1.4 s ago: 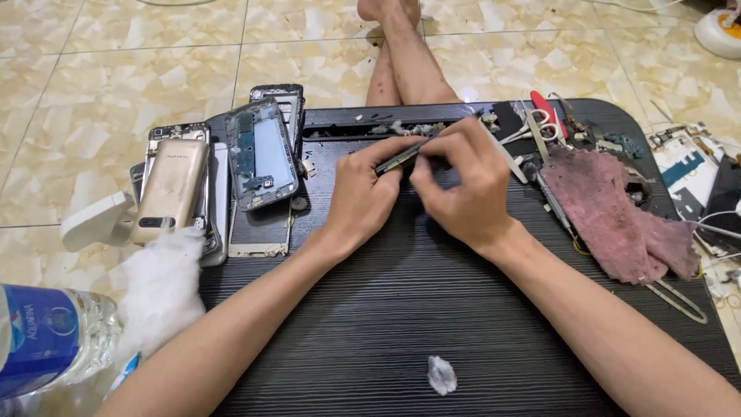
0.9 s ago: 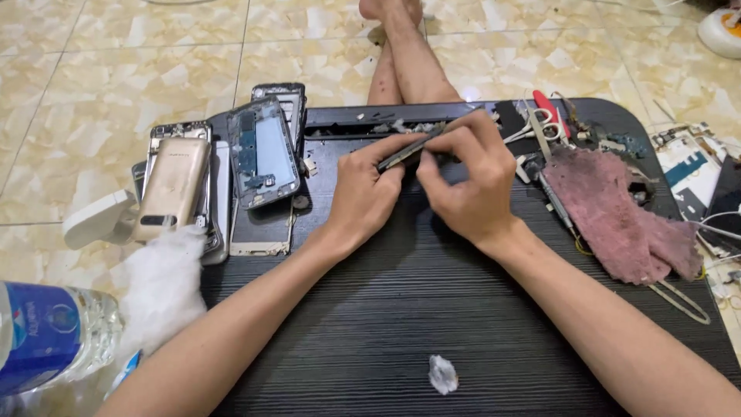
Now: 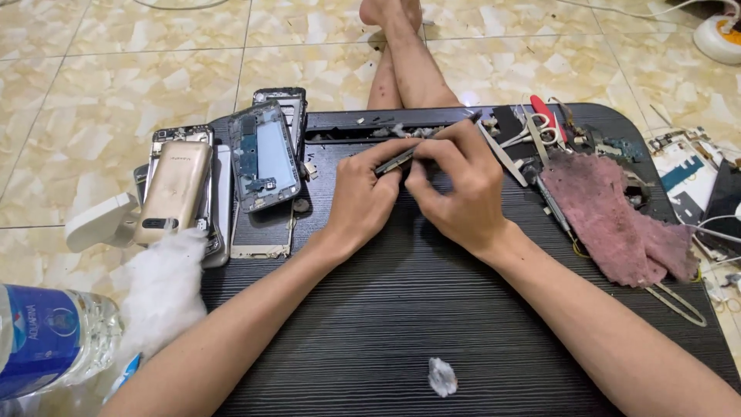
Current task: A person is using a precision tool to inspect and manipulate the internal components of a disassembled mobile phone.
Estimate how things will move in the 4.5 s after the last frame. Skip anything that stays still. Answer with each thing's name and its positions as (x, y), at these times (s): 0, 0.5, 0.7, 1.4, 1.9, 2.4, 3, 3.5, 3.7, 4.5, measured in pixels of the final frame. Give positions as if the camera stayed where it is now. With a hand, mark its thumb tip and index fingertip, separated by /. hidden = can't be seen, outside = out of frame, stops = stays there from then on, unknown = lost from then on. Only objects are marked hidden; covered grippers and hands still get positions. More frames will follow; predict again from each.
right hand: (416, 156)/(413, 152) (419, 157)/(413, 158) (417, 157)/(411, 158) (429, 150)/(427, 149) (425, 152)/(423, 146) (429, 148)/(426, 145) (420, 153)/(416, 149) (416, 154)/(414, 151) (418, 154)/(414, 149) (421, 153)/(419, 147)

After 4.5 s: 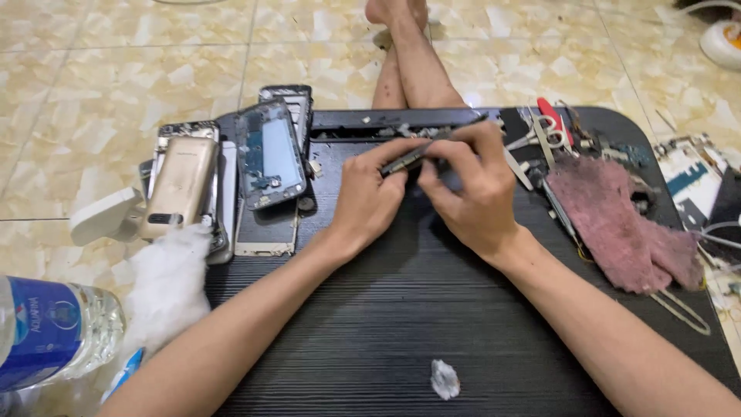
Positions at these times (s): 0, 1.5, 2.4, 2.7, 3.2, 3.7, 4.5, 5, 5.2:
right hand: (429, 154)/(428, 147) (438, 135)/(446, 124) (453, 128)/(453, 124) (460, 128)/(461, 124) (467, 123)/(469, 118) (461, 123)/(462, 118) (465, 125)/(465, 122) (462, 130)/(462, 124) (453, 129)/(453, 126)

